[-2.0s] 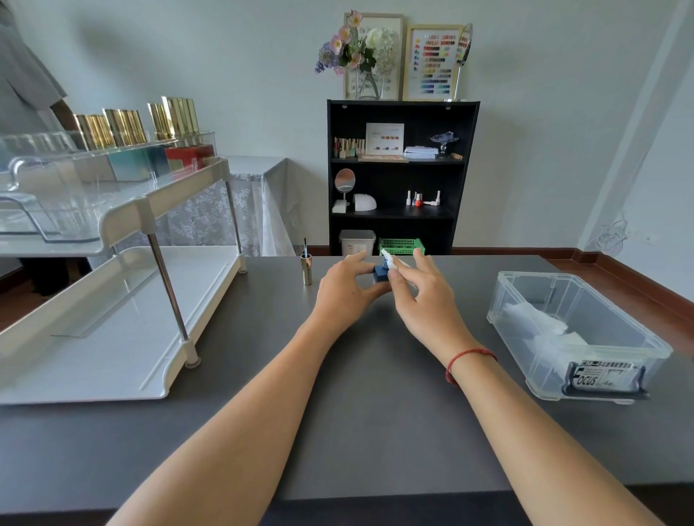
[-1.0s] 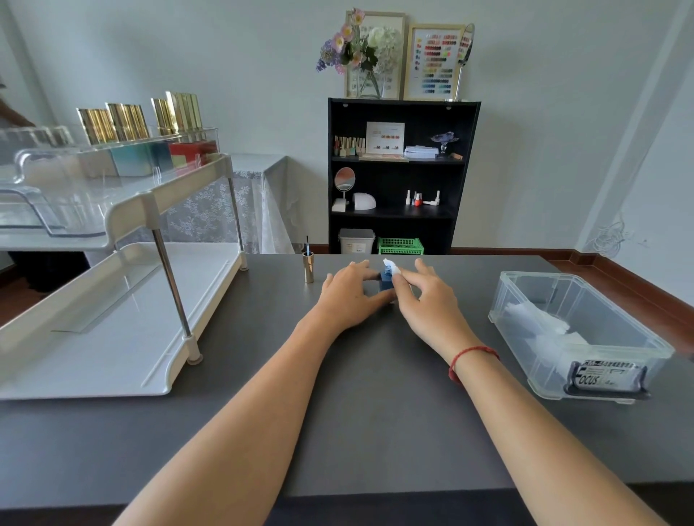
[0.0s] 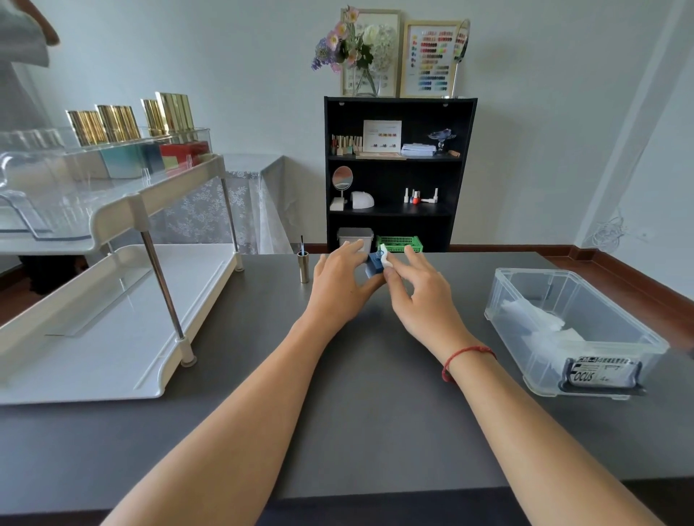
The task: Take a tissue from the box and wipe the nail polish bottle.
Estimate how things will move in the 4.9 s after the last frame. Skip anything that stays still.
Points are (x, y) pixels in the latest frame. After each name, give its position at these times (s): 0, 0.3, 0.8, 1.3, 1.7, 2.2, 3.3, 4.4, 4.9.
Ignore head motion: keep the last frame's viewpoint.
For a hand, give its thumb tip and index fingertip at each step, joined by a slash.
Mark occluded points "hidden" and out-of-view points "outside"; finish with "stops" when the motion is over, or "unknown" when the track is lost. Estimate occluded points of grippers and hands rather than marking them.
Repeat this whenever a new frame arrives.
blue nail polish bottle: (375, 264) (380, 268) (371, 280) (379, 282) (377, 282) (376, 265) (370, 253) stops
left hand: (388, 272)/(378, 256) (392, 276)/(386, 261) (383, 279)/(372, 285) (389, 282)/(372, 270) (387, 288)/(379, 266) (384, 271)/(380, 252) (375, 259)/(374, 243) (383, 258)/(381, 246) (378, 257)/(376, 249)

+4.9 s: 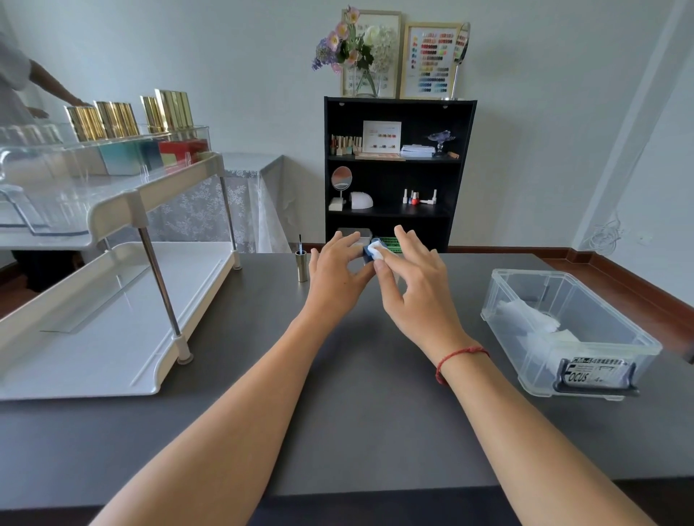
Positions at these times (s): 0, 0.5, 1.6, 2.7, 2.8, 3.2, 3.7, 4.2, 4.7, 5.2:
blue nail polish bottle: (368, 254) (361, 263) (380, 255) (391, 286) (389, 284) (382, 283) (386, 286) (374, 281) (371, 281) (380, 284)
white tissue: (376, 249) (371, 253) (399, 242) (392, 264) (389, 264) (387, 265) (386, 265) (382, 267) (376, 268) (385, 258)
left hand: (375, 257)/(374, 249) (374, 262)/(376, 249) (388, 261)/(381, 247) (398, 288)/(395, 276) (395, 286)/(391, 276) (392, 284)/(376, 281) (397, 291)/(390, 279) (386, 283)/(371, 279) (383, 283)/(372, 280) (389, 288)/(379, 277)
right hand: (382, 260)/(371, 246) (376, 263)/(367, 247) (407, 247)/(399, 240) (404, 262)/(387, 269) (401, 263)/(385, 270) (394, 267)/(389, 292) (396, 265)/(384, 270) (384, 269)/(375, 293) (382, 271)/(369, 278) (393, 261)/(382, 253)

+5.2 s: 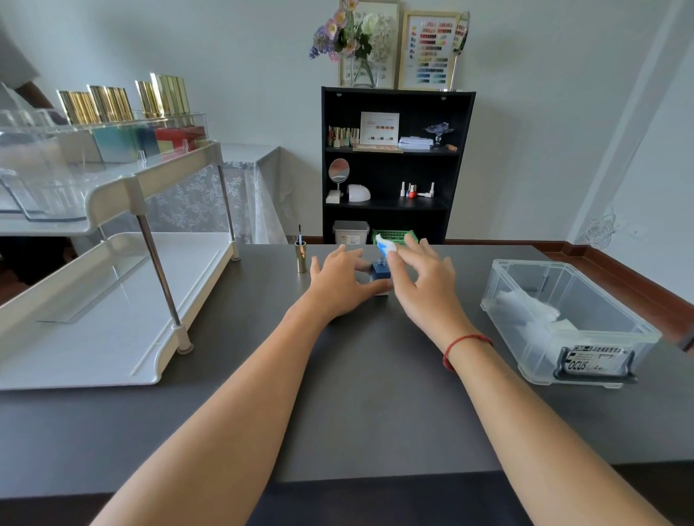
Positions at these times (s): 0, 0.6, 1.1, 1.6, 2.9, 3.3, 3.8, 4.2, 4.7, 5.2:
blue nail polish bottle: (381, 275) (386, 290) (386, 286) (387, 280) (385, 282) (384, 283) (385, 278) (386, 281) (386, 273) (385, 271)
white tissue: (386, 248) (384, 266) (388, 264) (391, 258) (383, 261) (384, 263) (398, 253) (383, 259) (421, 247) (419, 256)
left hand: (390, 279)/(379, 268) (394, 281)/(393, 275) (398, 281)/(399, 274) (401, 283)/(395, 272) (395, 282)/(391, 272) (394, 283)/(392, 276) (395, 282)/(382, 269) (396, 280)/(391, 272) (396, 276)/(381, 264) (400, 273)/(381, 256)
right hand: (394, 252)/(383, 243) (387, 263)/(386, 250) (388, 258)/(384, 255) (398, 251)/(390, 253) (386, 260)/(380, 256) (381, 267)/(383, 255) (401, 253)/(398, 245) (387, 257)/(383, 253) (426, 247)/(426, 244) (434, 254)/(430, 246)

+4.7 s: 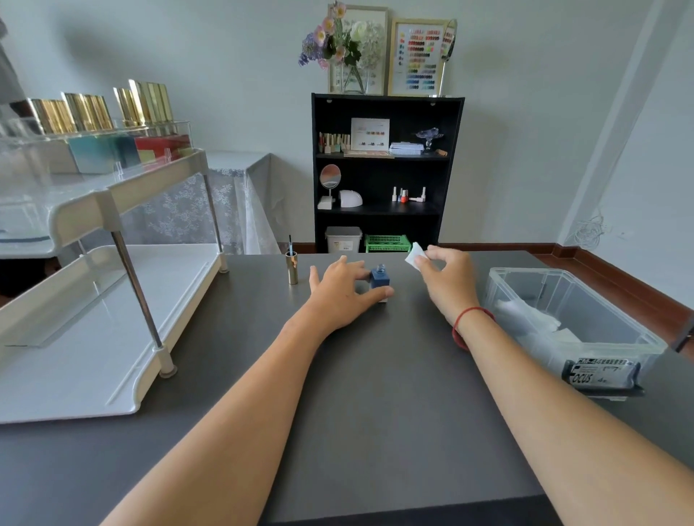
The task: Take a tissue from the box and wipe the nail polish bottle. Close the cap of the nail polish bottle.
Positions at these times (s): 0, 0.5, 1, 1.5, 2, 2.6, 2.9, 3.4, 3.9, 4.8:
gold nail polish cap with brush: (293, 269) (293, 269) (293, 269) (293, 269) (296, 265) (339, 259) (333, 242) (329, 231) (318, 223) (367, 230)
white tissue: (415, 256) (413, 265) (420, 267) (433, 271) stops
left hand: (390, 286)/(375, 273) (394, 283)/(375, 265) (370, 278)/(365, 265) (308, 240)/(273, 212) (306, 264)/(299, 262) (351, 260)/(330, 252) (338, 238)/(334, 240) (342, 231)/(336, 226) (326, 221)/(297, 219) (362, 236)/(362, 209)
right hand: (420, 255)/(420, 252) (428, 262)/(424, 254) (405, 265)/(395, 264) (397, 274)/(394, 253) (375, 278)/(377, 259) (372, 281)/(375, 270) stops

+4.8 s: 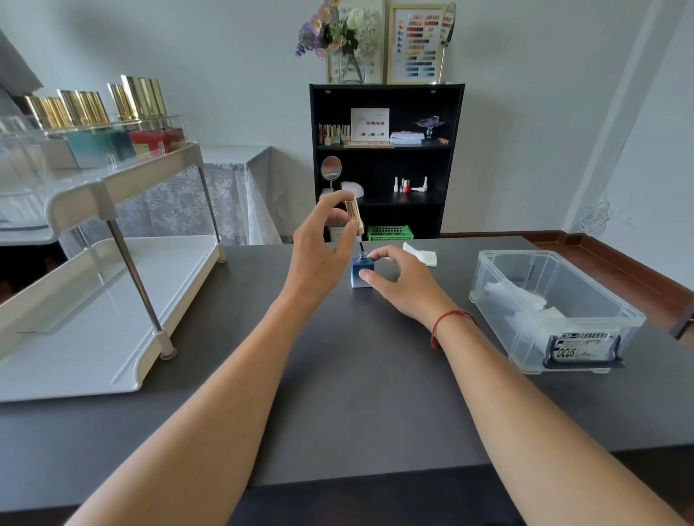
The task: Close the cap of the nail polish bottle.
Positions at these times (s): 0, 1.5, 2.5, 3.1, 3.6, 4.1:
gold nail polish cap with brush: (354, 215) (362, 235) stops
left hand: (352, 223)/(352, 196) (366, 248)/(361, 247) (367, 247)/(358, 241) (362, 244)/(359, 244) (356, 246)/(364, 247) (359, 243)/(365, 239)
right hand: (363, 267)/(367, 257) (363, 267)/(362, 250) stops

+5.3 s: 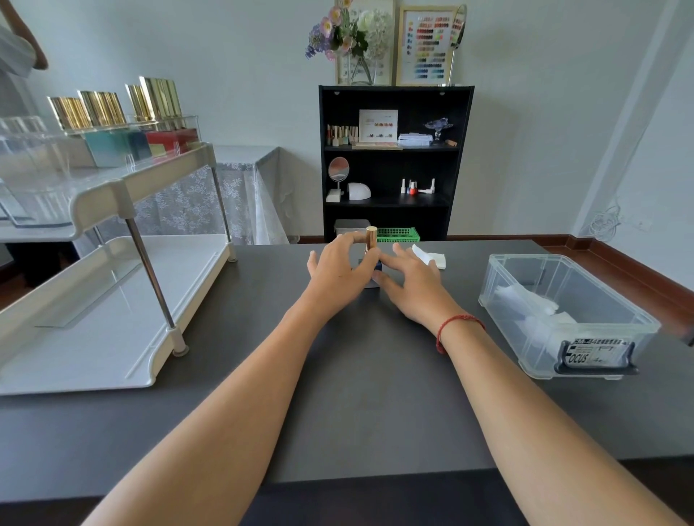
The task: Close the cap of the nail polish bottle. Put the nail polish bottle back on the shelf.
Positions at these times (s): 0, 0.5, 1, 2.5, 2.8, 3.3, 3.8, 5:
blue nail polish bottle: (373, 274) (373, 274) (372, 274) (354, 269) (354, 269) (350, 272) (315, 126) (93, 147)
gold nail polish cap with brush: (371, 239) (371, 239) (371, 239) (354, 243) (355, 243) (352, 254) (314, 112) (94, 130)
left hand: (372, 244)/(372, 236) (376, 246)/(370, 239) (373, 248)/(370, 244) (371, 269)/(359, 255) (371, 270)/(361, 270) (365, 271)/(356, 265) (331, 128)/(325, 125) (111, 150)/(94, 125)
right hand: (374, 267)/(370, 248) (374, 268)/(368, 249) (375, 267)/(369, 249) (370, 275)/(380, 260) (372, 276)/(378, 268) (376, 279)/(382, 262) (367, 283)/(377, 268) (167, 101)/(192, 117)

